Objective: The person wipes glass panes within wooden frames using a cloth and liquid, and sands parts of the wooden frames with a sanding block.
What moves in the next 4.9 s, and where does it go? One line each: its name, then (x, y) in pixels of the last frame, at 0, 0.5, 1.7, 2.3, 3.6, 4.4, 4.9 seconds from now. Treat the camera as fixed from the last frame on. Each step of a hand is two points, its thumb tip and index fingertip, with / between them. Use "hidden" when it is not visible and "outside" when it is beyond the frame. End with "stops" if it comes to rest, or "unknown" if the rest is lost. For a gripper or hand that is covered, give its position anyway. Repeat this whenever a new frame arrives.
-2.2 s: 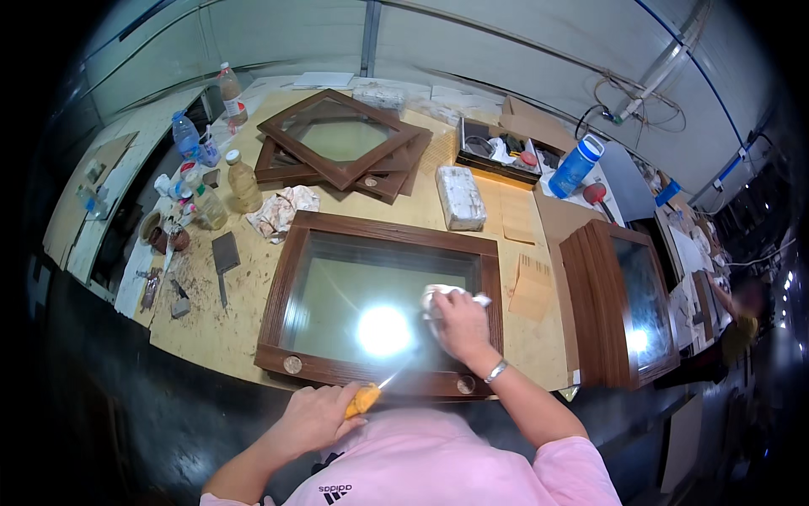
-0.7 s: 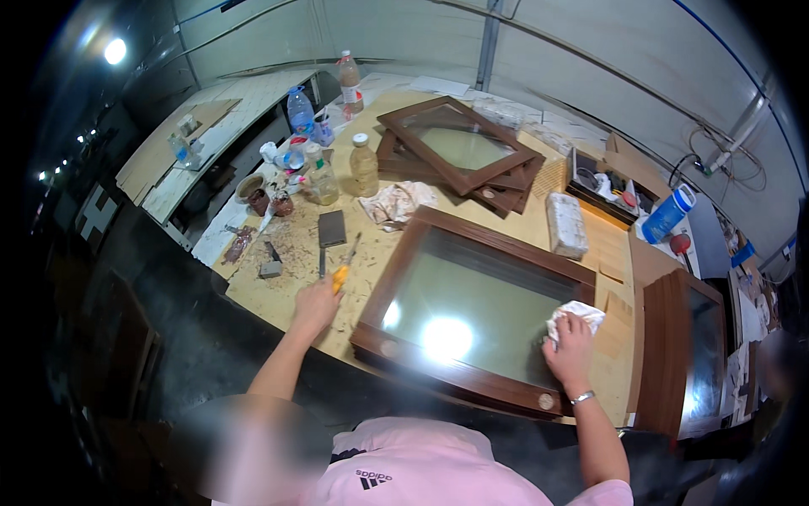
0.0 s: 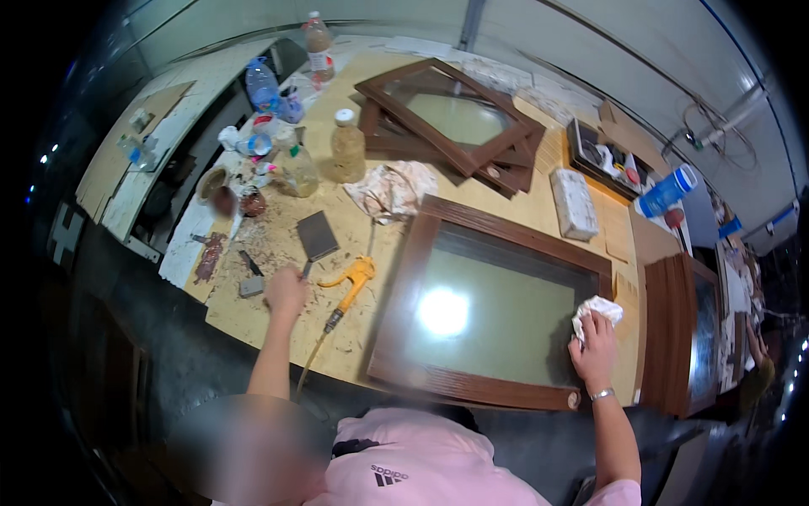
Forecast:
wooden frame with glass pane: (496, 307) (496, 307) (482, 318) (482, 316) (502, 315) stops
white wiping cloth: (597, 314) (596, 313) (542, 239) (544, 237) (452, 292) (431, 276) (412, 293)
thin metal scraper blade: (306, 269) (300, 294) (446, 271) hidden (349, 228) stops
left hand: (303, 282)/(296, 278) (292, 308)/(285, 305) (440, 288)/(440, 284) (515, 283)/(516, 278) (449, 283)/(454, 277) (398, 235)/(408, 242) (403, 292)/(413, 276)
right hand: (578, 340)/(585, 315) (572, 336)/(581, 315) (541, 242)/(546, 240) (543, 239)/(548, 236) (490, 258)/(450, 257) (463, 277)/(467, 260) (411, 210)/(421, 222)

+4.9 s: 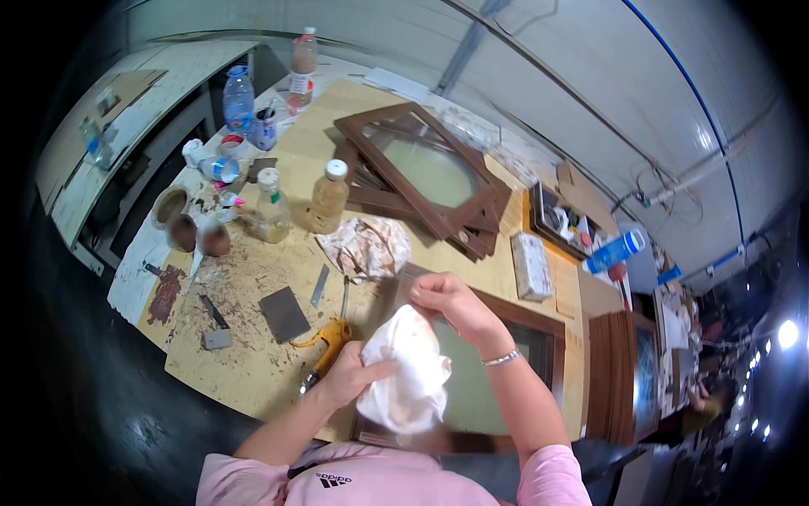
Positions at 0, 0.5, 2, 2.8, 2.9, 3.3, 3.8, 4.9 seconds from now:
wooden frame with glass pane: (470, 367) (470, 367) (470, 367) (453, 369) (455, 371) (450, 370) (452, 364) (470, 364)
white wiping cloth: (404, 369) (338, 343) (314, 325) (389, 290) (372, 335) (389, 305) (468, 330) (486, 415)
left hand: (394, 367)/(400, 350) (323, 329)/(325, 306) (305, 324)/(306, 295) (401, 336)/(418, 314) (384, 373)/(406, 356) (398, 350)/(417, 330) (503, 337)/(504, 305) (493, 432)/(515, 430)
right hand: (407, 291)/(414, 302) (316, 188)/(327, 182) (305, 177)/(317, 180) (559, 366)/(560, 375) (560, 380)/(552, 391) (556, 376)/(548, 396) (548, 377)/(535, 392) (555, 377)/(536, 392)

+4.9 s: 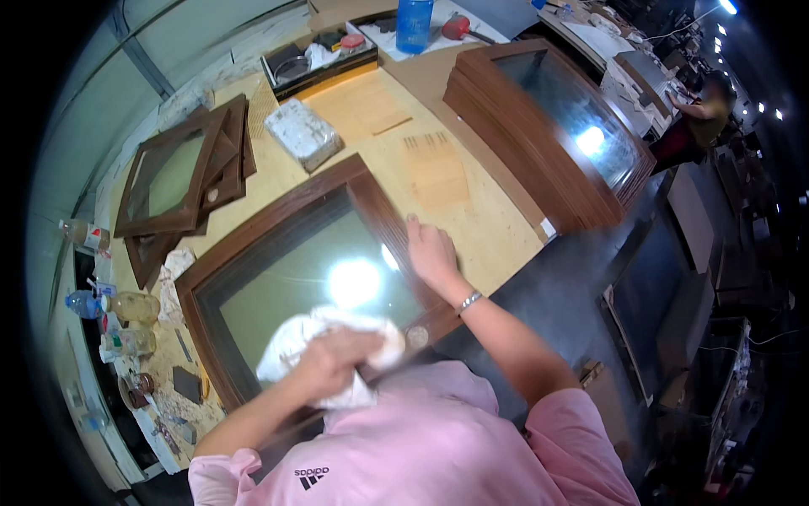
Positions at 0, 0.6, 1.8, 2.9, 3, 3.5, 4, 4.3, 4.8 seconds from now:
wooden frame with glass pane: (316, 285) (313, 291) (304, 299) (299, 303) (288, 311) (297, 302) (286, 311) (287, 312) (276, 316)
white wiping cloth: (326, 348) (328, 286) (197, 327) (189, 406) (203, 408) (224, 326) (196, 365) (199, 316) (231, 409)
left hand: (362, 353)/(388, 332) (364, 276)/(371, 247) (198, 317)/(199, 297) (219, 425)/(217, 407) (224, 416)/(215, 396) (283, 318)/(268, 287) (188, 330)/(189, 314) (226, 325)/(217, 301) (247, 420)/(242, 404)
right hand: (414, 217)/(419, 244) (399, 228)/(412, 244) (387, 244)/(419, 243) (392, 241)/(417, 226) (362, 294)/(362, 263) (345, 395)/(331, 382) (344, 393)/(336, 388) (348, 398)/(336, 382) (330, 400)/(307, 360)

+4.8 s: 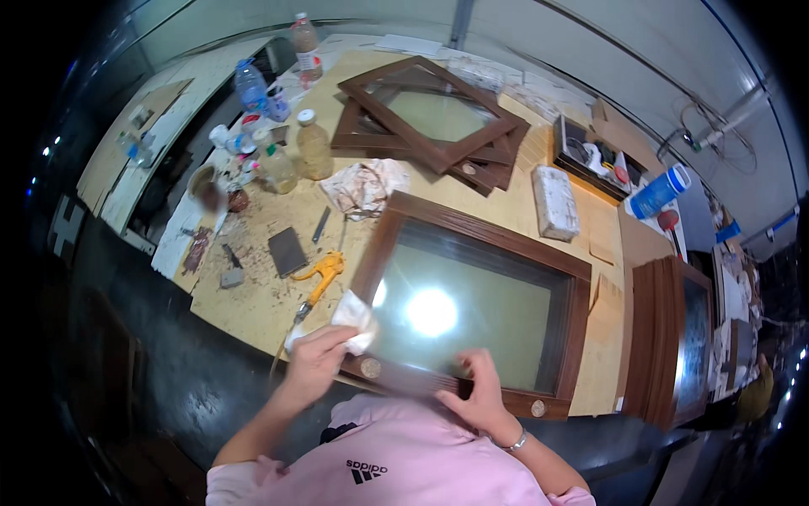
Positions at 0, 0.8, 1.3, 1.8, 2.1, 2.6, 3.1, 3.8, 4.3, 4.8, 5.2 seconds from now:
white wiping cloth: (344, 324) (484, 345) (483, 350) (486, 354) (486, 355) (521, 345) (592, 338) (591, 327) (598, 351) (451, 396) (369, 380)
small gray sanding block: (231, 277) (305, 255) (369, 224) (372, 212) (387, 214) (369, 223) (345, 285) (315, 343) (323, 334) (414, 402) (484, 364)
left hand: (349, 346)/(362, 331) (297, 257)/(298, 247) (364, 238)/(368, 225) (363, 226)/(370, 204) (384, 222)/(390, 201) (372, 226)/(380, 213) (350, 290)/(363, 274) (312, 363)/(316, 340) (314, 352)/(318, 329) (399, 404)/(407, 377) (344, 378)/(342, 341)
right hand: (437, 396)/(456, 356) (450, 376)/(467, 354) (450, 378)/(466, 359) (450, 382)/(466, 362) (450, 380)/(467, 362) (526, 360)/(538, 349) (579, 332)/(588, 342) (583, 320)/(588, 330) (605, 350)/(607, 340) (414, 413)/(430, 387) (458, 362)/(482, 347)

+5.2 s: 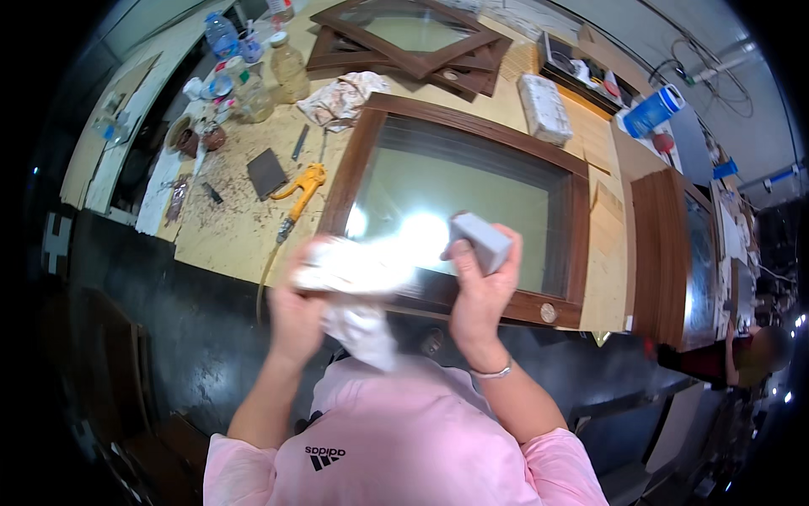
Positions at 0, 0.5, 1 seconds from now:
white wiping cloth: (354, 285) (381, 155) (296, 281)
small gray sanding block: (480, 240) (480, 256) (474, 258)
left hand: (327, 286)/(320, 242) (366, 144)/(378, 138) (294, 258)/(299, 251)
right hand: (450, 243)/(476, 228) (464, 251)/(481, 250) (459, 254)/(476, 253)

